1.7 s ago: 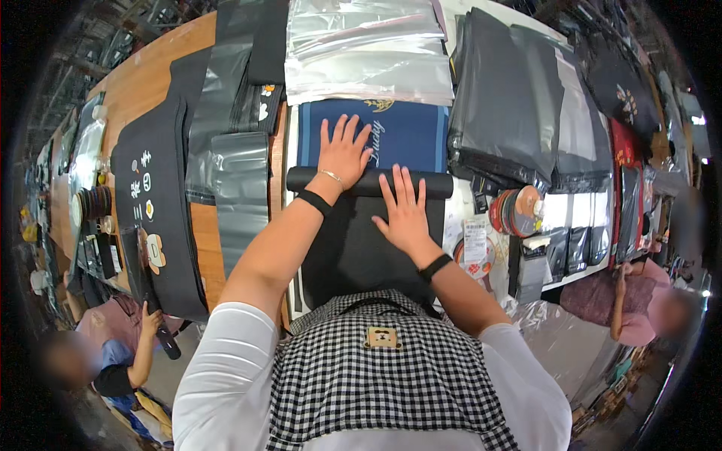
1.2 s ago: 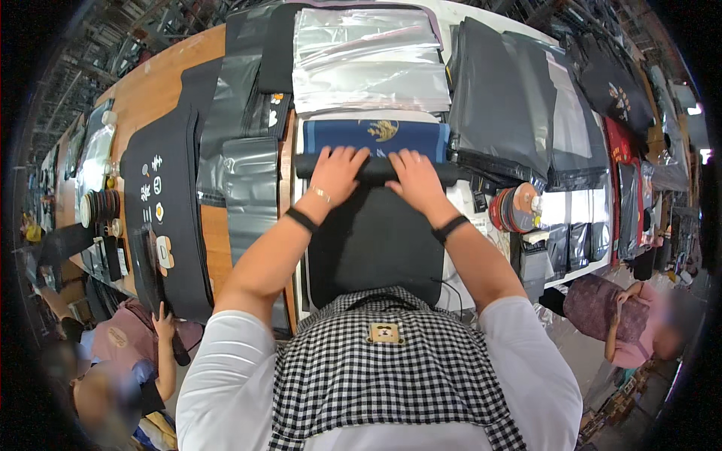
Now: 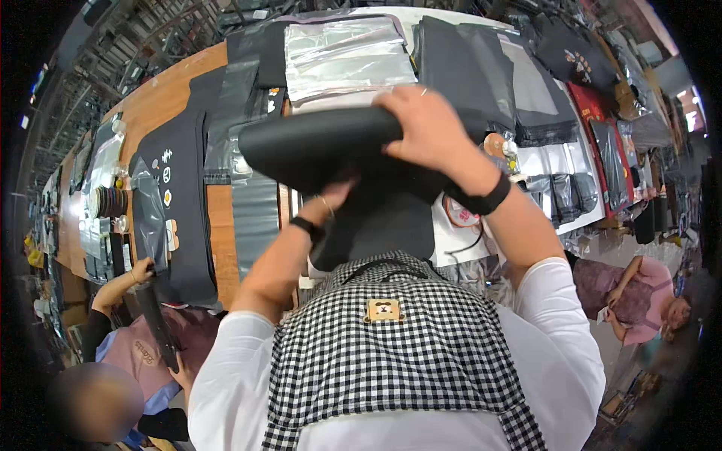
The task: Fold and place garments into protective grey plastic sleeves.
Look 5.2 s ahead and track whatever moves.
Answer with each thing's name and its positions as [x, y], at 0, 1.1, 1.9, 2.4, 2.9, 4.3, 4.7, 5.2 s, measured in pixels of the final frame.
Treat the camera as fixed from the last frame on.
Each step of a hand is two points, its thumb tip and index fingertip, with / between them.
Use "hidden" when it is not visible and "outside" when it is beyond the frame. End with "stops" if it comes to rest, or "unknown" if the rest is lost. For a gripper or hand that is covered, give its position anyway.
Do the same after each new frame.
blue mat with black backing: [355, 147] [359, 178] [353, 135] [371, 217] [366, 210] [367, 211] [372, 214] [364, 199]
clear plastic bag: hidden hidden hidden hidden [359, 87] [360, 150] [360, 158] [356, 139]
left hand: [371, 181]/[372, 171] [343, 238]/[341, 213] [342, 162]/[339, 131] [346, 192]/[347, 185] [336, 96]/[338, 91] [348, 209]/[351, 198] [337, 221]/[335, 205] [340, 210]/[332, 186]
right hand: [395, 143]/[388, 108] [394, 246]/[384, 214] [374, 157]/[361, 129] [396, 228]/[378, 214] [410, 194]/[400, 180] [396, 185]/[381, 170] [418, 200]/[416, 178] [391, 182]/[399, 158]

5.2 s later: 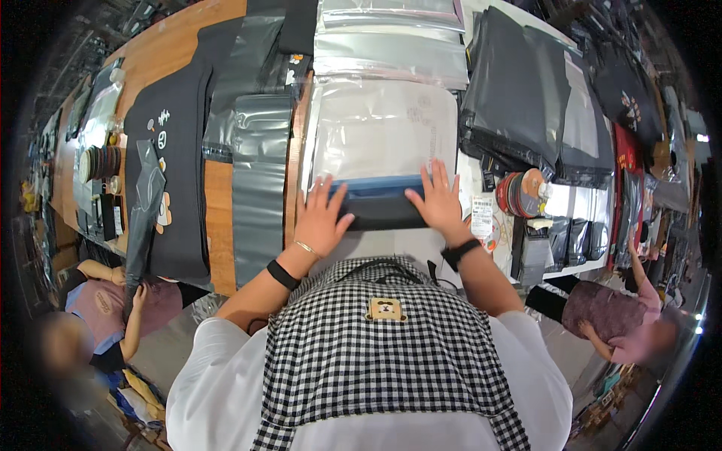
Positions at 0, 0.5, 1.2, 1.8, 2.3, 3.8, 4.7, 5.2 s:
blue mat with black backing: [379, 207] [384, 134] [384, 224] [381, 208] [397, 236] [396, 276] [406, 279] [412, 278]
clear plastic bag: [384, 135] [393, 104] [384, 210] [381, 205] [394, 234] [393, 275] [401, 276] [405, 275]
grey plastic sleeve: [261, 186] [261, 186] [261, 186] [261, 186] [268, 189] [299, 171] [304, 173] [306, 173]
left hand: [350, 218]/[346, 188] [379, 113]/[370, 93] [375, 210]/[374, 191] [373, 198]/[369, 191] [256, 283]/[259, 271] [343, 237]/[344, 233] [350, 259]/[332, 254] [343, 259]/[339, 255]
right hand: [413, 191]/[427, 166] [397, 165]/[396, 120] [398, 247]/[401, 203] [397, 234]/[397, 188] [420, 273]/[435, 245] [423, 304]/[436, 275] [419, 296]/[428, 277] [417, 299]/[432, 273]

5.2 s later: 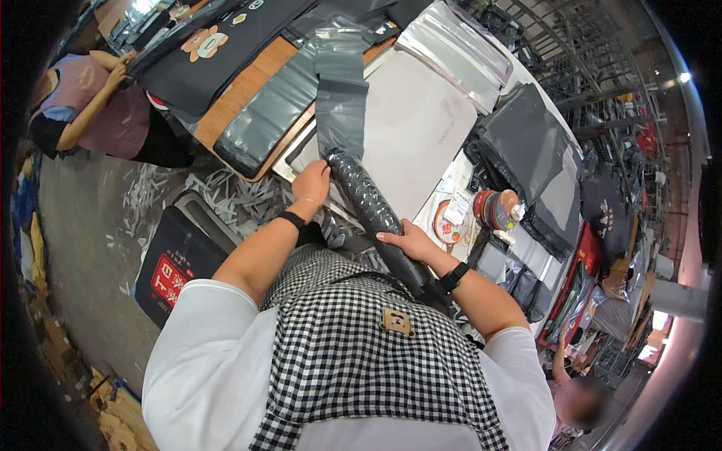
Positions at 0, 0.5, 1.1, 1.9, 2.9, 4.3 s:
blue mat with black backing: [380, 220] [383, 212] [362, 198] [347, 189] hidden hidden
clear plastic bag: [376, 214] [379, 204] [363, 193] [348, 185] hidden hidden
grey plastic sleeve: [341, 96] [331, 89] [375, 100] [364, 92] [383, 116] [368, 149]
left hand: [329, 171]/[326, 167] [341, 176]/[340, 174] [350, 156]/[349, 153] [336, 151]/[336, 149] [334, 184]/[334, 181] [320, 222]/[319, 222]
right hand: [380, 235]/[397, 231] [385, 219]/[384, 215] [354, 202]/[369, 211] [372, 145]/[383, 144] [376, 183]/[378, 184] [342, 239]/[344, 237]

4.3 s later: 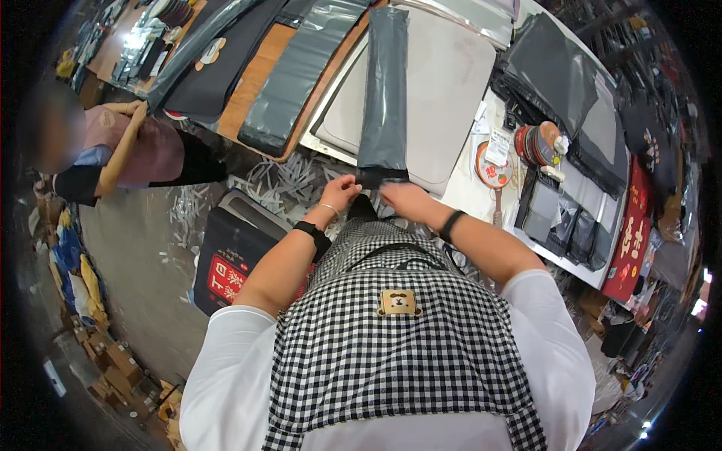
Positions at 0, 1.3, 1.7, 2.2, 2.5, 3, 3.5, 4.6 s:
grey plastic sleeve: [385, 96] [387, 53] [404, 32] [408, 61] [413, 14] [413, 14] [413, 14] [385, 90]
white shipping label: [498, 149] [498, 149] [498, 149] [496, 154] [419, 119] [407, 73] [404, 79] [385, 83]
left hand: [360, 188]/[359, 187] [368, 105]/[361, 106] [404, 101]/[379, 61] [385, 132]/[369, 84] [417, 114]/[423, 130] [419, 116]/[424, 77] [422, 126]/[422, 81] [385, 110]/[386, 91]
right hand: [385, 200]/[387, 198] [403, 119]/[407, 129] [466, 151]/[470, 149] [486, 158]/[489, 156] [434, 142]/[433, 129] [432, 129]/[428, 121] [435, 138]/[434, 136] [490, 235]/[493, 235]

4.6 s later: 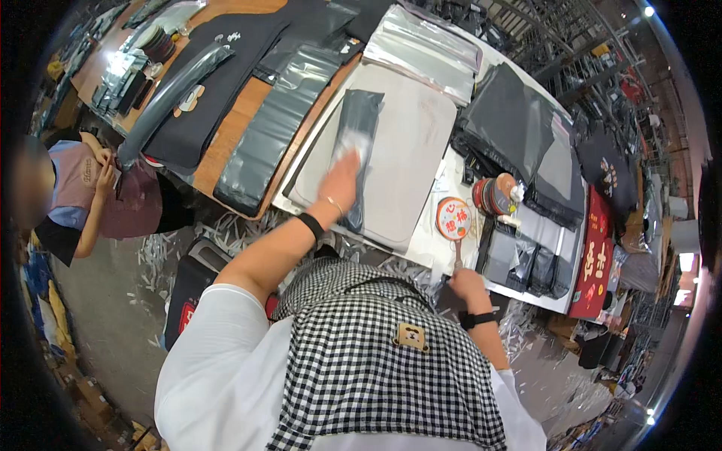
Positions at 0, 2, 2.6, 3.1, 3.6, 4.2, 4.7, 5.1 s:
white shipping label: hidden hidden hidden [439, 184] [443, 174] [452, 211] stops
beige dandelion mat with black backing: [393, 158] [393, 158] [393, 158] [393, 158] [393, 158] [393, 158] [393, 158] [404, 133]
left hand: [353, 173]/[353, 154] [333, 225]/[357, 200] [339, 221]/[364, 208] [340, 217]/[356, 208] [341, 219]/[353, 208] [338, 208]/[355, 204] [339, 207]/[357, 204] [353, 165]/[371, 162]
right hand: [452, 279]/[455, 279] [403, 238]/[401, 228] [414, 246]/[417, 238] [441, 194]/[440, 189] [441, 175]/[446, 177] [449, 254]/[449, 256] [501, 240]/[504, 231] [504, 233]/[503, 233]

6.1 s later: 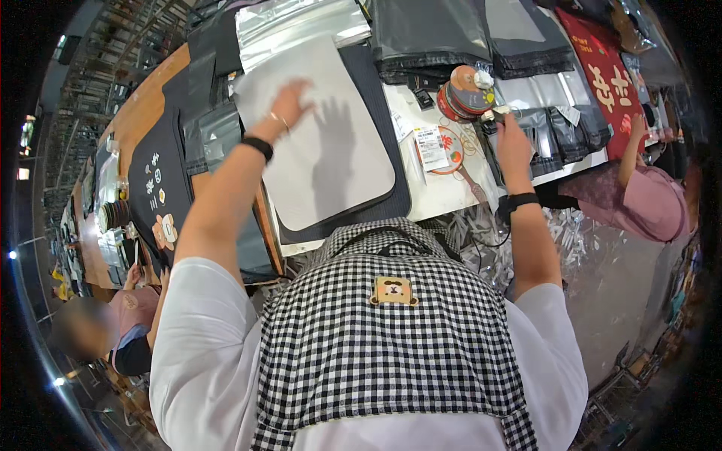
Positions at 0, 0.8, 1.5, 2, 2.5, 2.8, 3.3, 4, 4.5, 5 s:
beige dandelion mat with black backing: [322, 141] [321, 137] [319, 122] [320, 121] [319, 115] [311, 114] [320, 124] [324, 126] [323, 122] [318, 113]
small black packet: [500, 117] [424, 180] [287, 119] stops
left hand: [313, 109]/[314, 88] [323, 164]/[323, 160] [332, 218]/[338, 190] [346, 211]/[346, 186] [340, 202]/[341, 188] [333, 204]/[337, 192] [334, 208]/[335, 195] [336, 211]/[334, 204] [336, 209]/[332, 200] [339, 191]/[332, 162]
right hand: [499, 130]/[503, 126] [437, 181]/[441, 178] [375, 204]/[353, 174] [377, 207]/[358, 185] [373, 204]/[350, 186] [366, 185]/[353, 179] [373, 183]/[366, 174] [380, 194]/[379, 186] [379, 192]/[374, 176] [358, 157]/[353, 124]

